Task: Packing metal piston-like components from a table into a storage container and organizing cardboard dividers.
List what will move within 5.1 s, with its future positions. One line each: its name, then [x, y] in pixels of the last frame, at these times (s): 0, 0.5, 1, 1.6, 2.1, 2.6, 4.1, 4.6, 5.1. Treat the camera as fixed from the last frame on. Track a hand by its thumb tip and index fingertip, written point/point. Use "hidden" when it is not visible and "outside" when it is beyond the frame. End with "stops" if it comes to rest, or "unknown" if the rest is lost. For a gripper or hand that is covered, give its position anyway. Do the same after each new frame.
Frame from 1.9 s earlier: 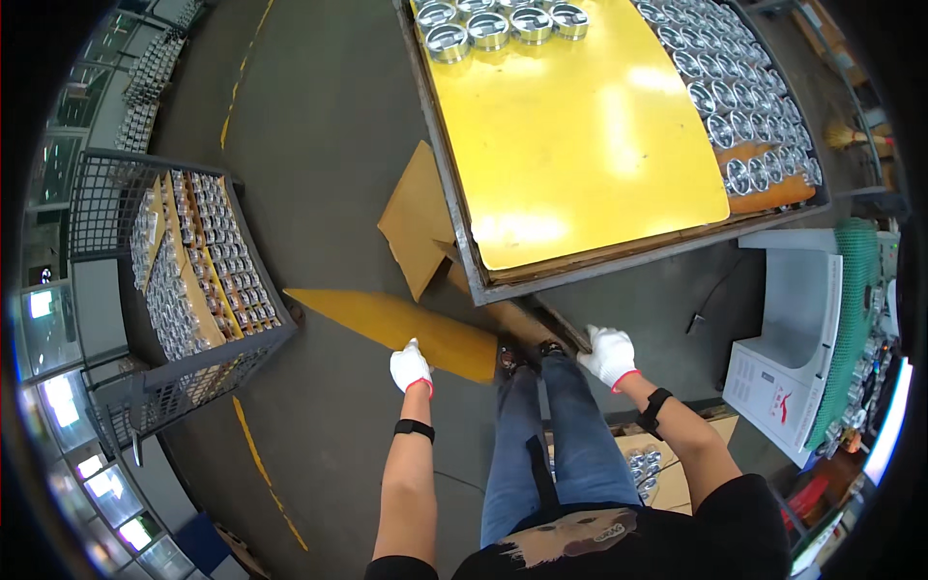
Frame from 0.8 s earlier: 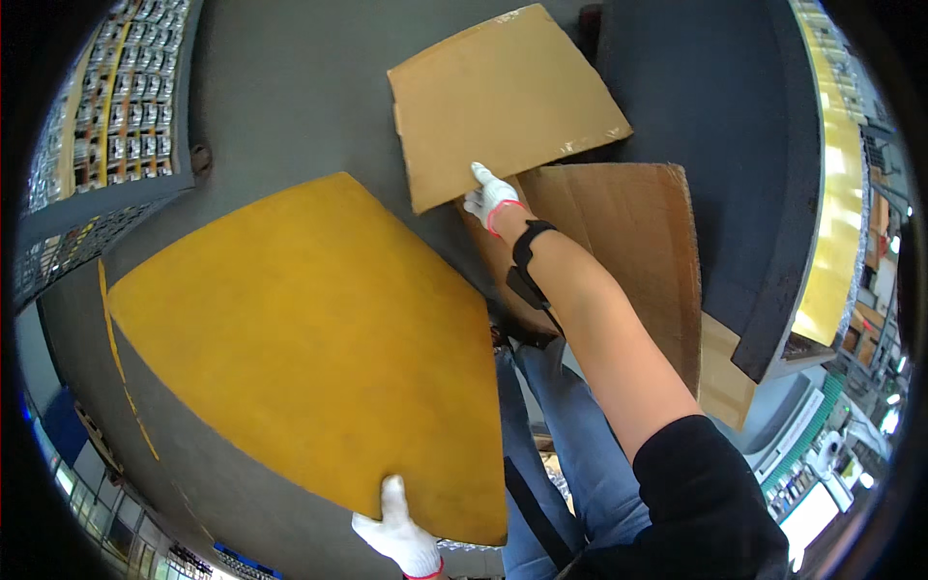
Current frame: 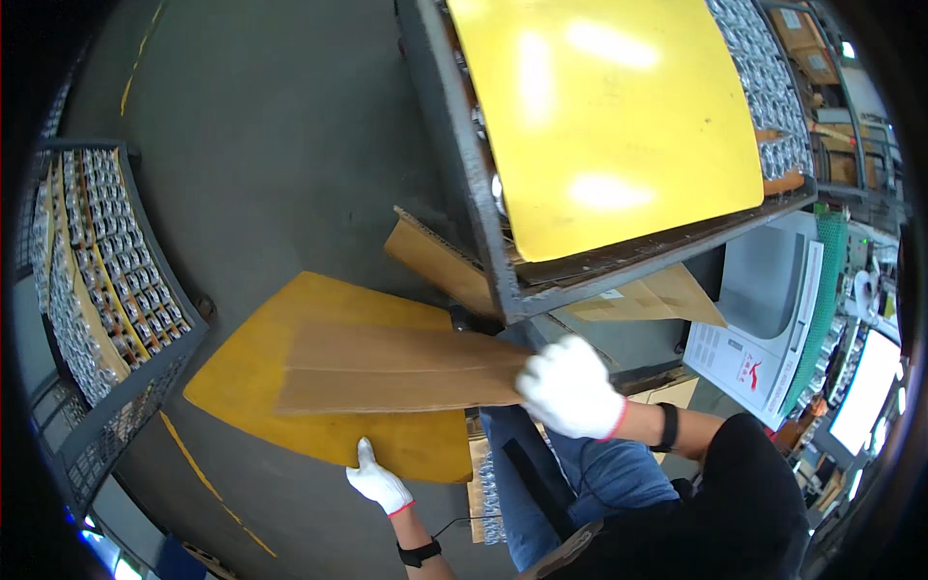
yellow divider sheet: [331, 374] [346, 360] [283, 302] [431, 250] stops
small plain cardboard sheet: [403, 368] [586, 318] [721, 419] [738, 448] [745, 562] hidden [620, 509] [530, 478] [526, 485]
large plain cardboard sheet: [442, 265] [442, 265] [649, 382] [710, 406] [702, 506] outside outside [543, 526] [535, 515]
left hand: [360, 443]/[355, 432] [346, 411]/[345, 402] [297, 331]/[299, 331] [364, 250]/[406, 242] [445, 369]/[422, 360] [522, 477]/[519, 450] [593, 538]/[598, 508] [545, 566]/[518, 544] [544, 568]/[519, 554]
right hand: [531, 400]/[540, 390] [564, 355]/[563, 333] [661, 438]/[654, 412] [679, 476]/[682, 462] [623, 557]/[641, 544] outside outside [491, 503]/[491, 503] [479, 491]/[481, 488]

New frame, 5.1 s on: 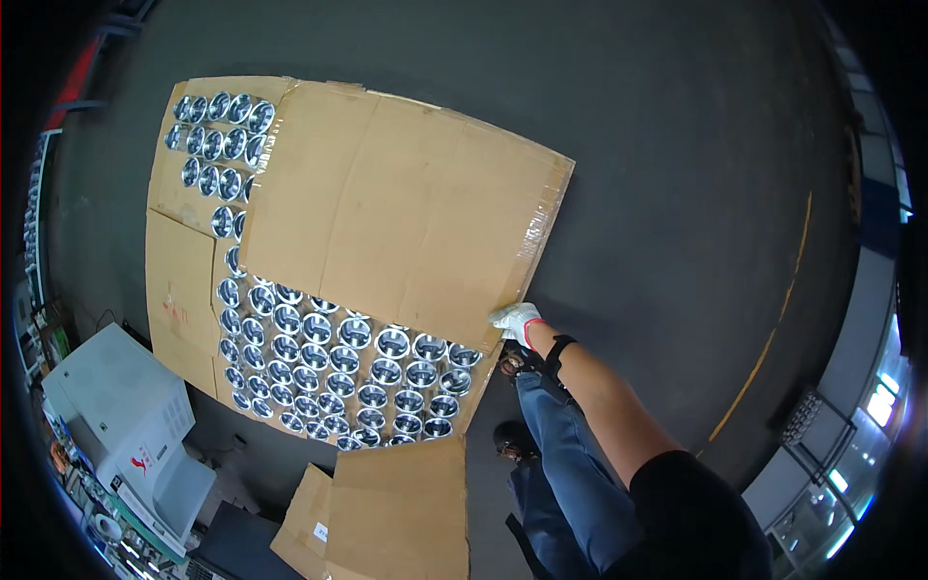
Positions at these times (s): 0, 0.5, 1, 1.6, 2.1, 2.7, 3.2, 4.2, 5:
small plain cardboard sheet: [399, 510] [435, 523] [451, 540] [414, 505] [418, 485] [571, 354] [698, 339] [722, 399] [710, 337]
large plain cardboard sheet: [406, 215] [404, 208] [372, 246] stops
cardboard sheet with white 161Z label: [307, 528] [307, 528] [307, 528] [307, 528] [307, 528] [332, 530] [336, 505] [363, 368] [367, 361]
left hand: outside outside outside [449, 577]/[451, 559] [399, 555]/[408, 546] [359, 532]/[364, 526] [409, 557]/[402, 546] [387, 444]/[385, 443] [464, 435]/[496, 423]
right hand: [491, 323]/[488, 314] [494, 314]/[506, 315] [493, 407]/[508, 415] [476, 449]/[480, 440] [470, 528]/[465, 492] [724, 511]/[724, 450] [796, 429]/[786, 403] [786, 450]/[778, 438] [802, 434]/[793, 407]

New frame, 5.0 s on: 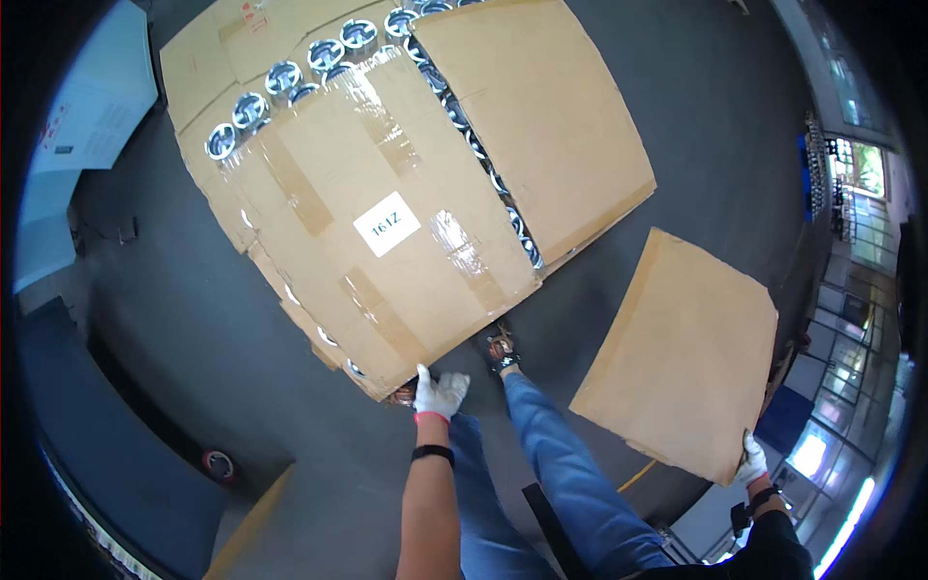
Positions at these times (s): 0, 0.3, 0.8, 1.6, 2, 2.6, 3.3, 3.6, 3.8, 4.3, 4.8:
small plain cardboard sheet: [682, 355] [675, 374] [651, 356] [328, 483] [374, 488] [392, 508] [427, 579] [447, 568] [443, 559] [359, 563] [254, 548]
large plain cardboard sheet: [539, 123] [539, 123] [539, 123] [547, 119] [531, 127] [528, 139] [537, 106] stops
left hand: [413, 365]/[440, 373] [417, 344]/[443, 347] [457, 370]/[500, 363] outside outside outside outside outside outside outside [325, 515]/[342, 504]
right hand: [749, 435]/[733, 425] [746, 432]/[730, 428] [730, 430]/[716, 414] [528, 248]/[540, 271] [527, 254]/[532, 273] [533, 268]/[545, 287] [625, 386]/[632, 397] [624, 395]/[625, 402] [608, 377]/[611, 382] [506, 401]/[515, 405] [137, 433]/[145, 407]

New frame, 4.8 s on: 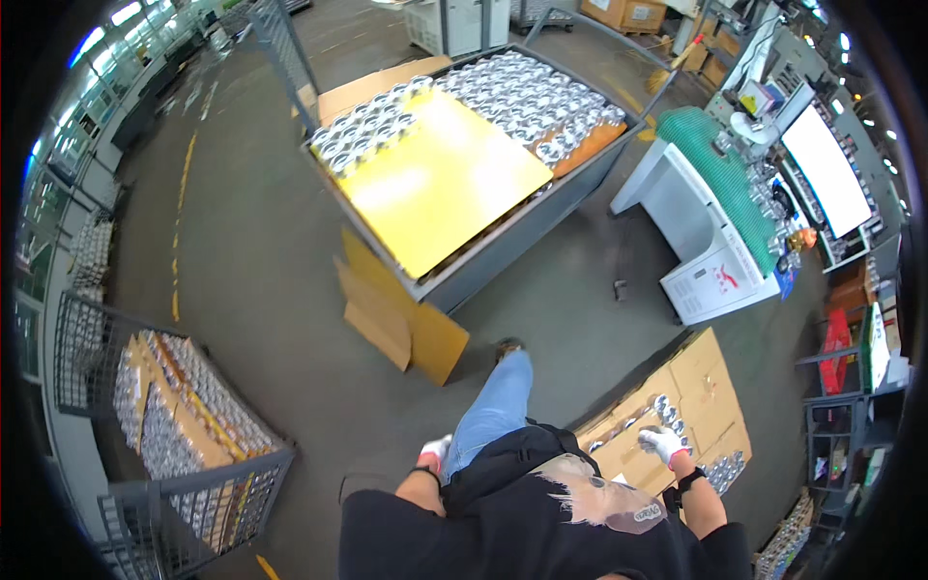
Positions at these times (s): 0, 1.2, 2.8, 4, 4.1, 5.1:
silver metal piston: hidden hidden [724, 142] [724, 142] [724, 142] [707, 152]
silver metal piston: hidden [531, 147] [721, 191] [725, 185] [724, 187] [719, 165]
silver metal piston: hidden [549, 135] [743, 196] [747, 179] stops
silver metal piston: hidden [557, 169] [713, 208] [747, 215] stops
silver metal piston: hidden [571, 152] [739, 218] [761, 226] stops
right hand: [645, 430]/[642, 428] [555, 158]/[542, 152] [718, 206]/[726, 204] [717, 185]/[723, 187] [715, 185]/[719, 187] [732, 173]/[716, 160]

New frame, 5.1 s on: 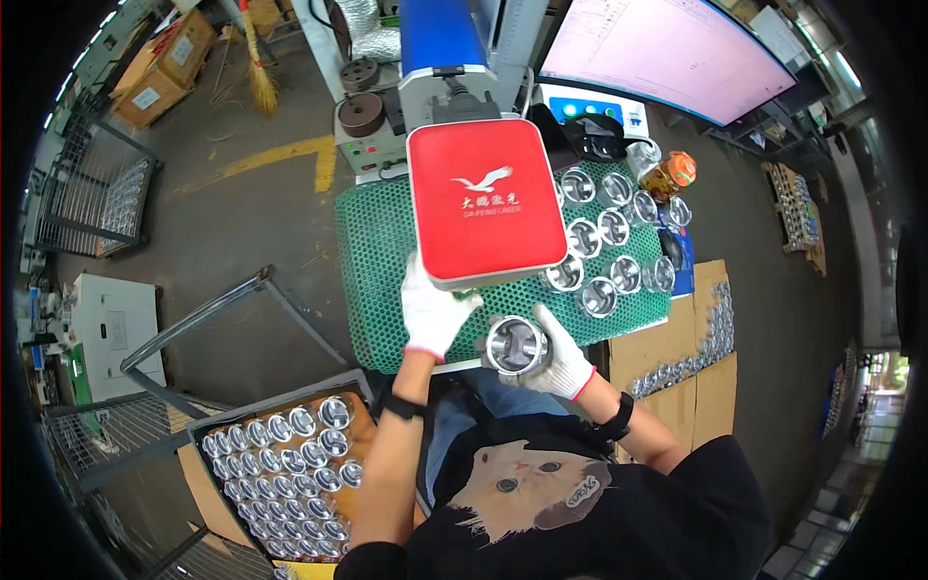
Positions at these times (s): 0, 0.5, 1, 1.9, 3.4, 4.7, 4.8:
silver metal piston: [452, 283] [421, 333] [397, 461] [412, 418] [380, 223] stops
silver metal piston: [515, 345] [465, 266] [456, 262] [464, 272] [464, 272] hidden hidden
silver metal piston: [564, 271] [564, 271] [564, 271] [564, 271] [558, 273] [518, 330] [534, 314]
left hand: [453, 293]/[439, 254] [444, 347]/[401, 313] [423, 464]/[388, 447] [434, 423]/[382, 392] [425, 392]/[424, 373] [419, 259]/[432, 247] [421, 265]/[420, 255]
right hand: [537, 305]/[495, 322] [481, 282]/[483, 255] [457, 286]/[442, 243] [467, 407]/[455, 387] [532, 282]/[542, 277] [530, 289]/[498, 307] [534, 285]/[511, 282]

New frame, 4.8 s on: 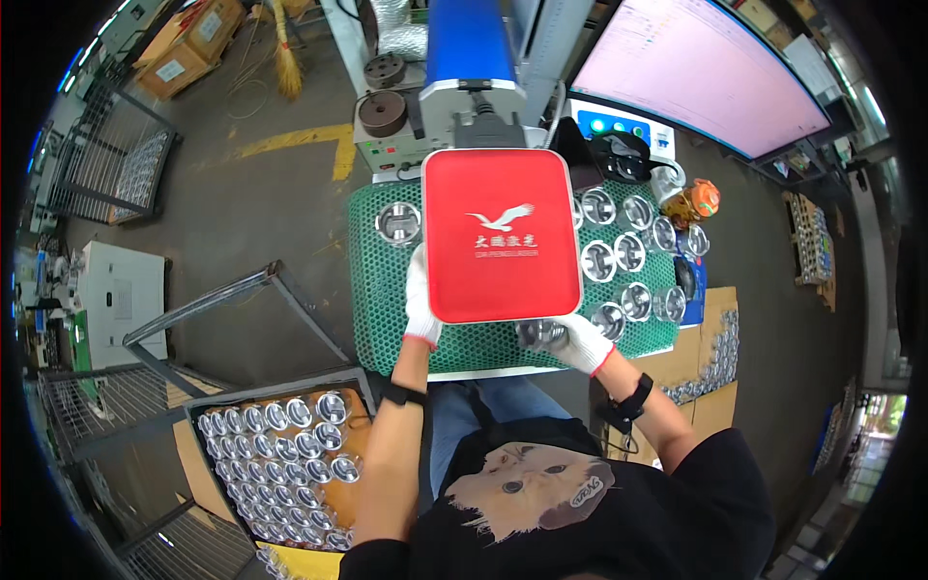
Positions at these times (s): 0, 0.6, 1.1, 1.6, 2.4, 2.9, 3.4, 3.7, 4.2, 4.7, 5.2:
silver metal piston: hidden [381, 472] [407, 430] [437, 443] [395, 269] stops
silver metal piston: [541, 333] [456, 267] [466, 280] [474, 287] [474, 287] [474, 287] [474, 287] [454, 293] [426, 302] [380, 462] [415, 399]
silver metal piston: [608, 320] [608, 320] [608, 320] [608, 320] [608, 320] [575, 333] [402, 395] [521, 364] [488, 310] [458, 263] [464, 285]
left hand: [433, 269]/[432, 258] [394, 467]/[380, 453] [414, 425]/[404, 403] [423, 415]/[443, 411] [386, 406]/[415, 402] [429, 397]/[438, 379] [432, 417]/[388, 380] [481, 322]/[464, 281] [440, 314]/[413, 281] [393, 456]/[381, 442] [427, 394]/[413, 374]
right hand: [544, 304]/[521, 297] [460, 292]/[451, 246] [463, 300]/[467, 258] [445, 429]/[429, 404] [473, 367]/[481, 354] [556, 339]/[565, 337] [431, 350]/[404, 357] [547, 323]/[498, 339] [508, 298]/[514, 268] [459, 274]/[451, 241] [466, 305]/[464, 271]

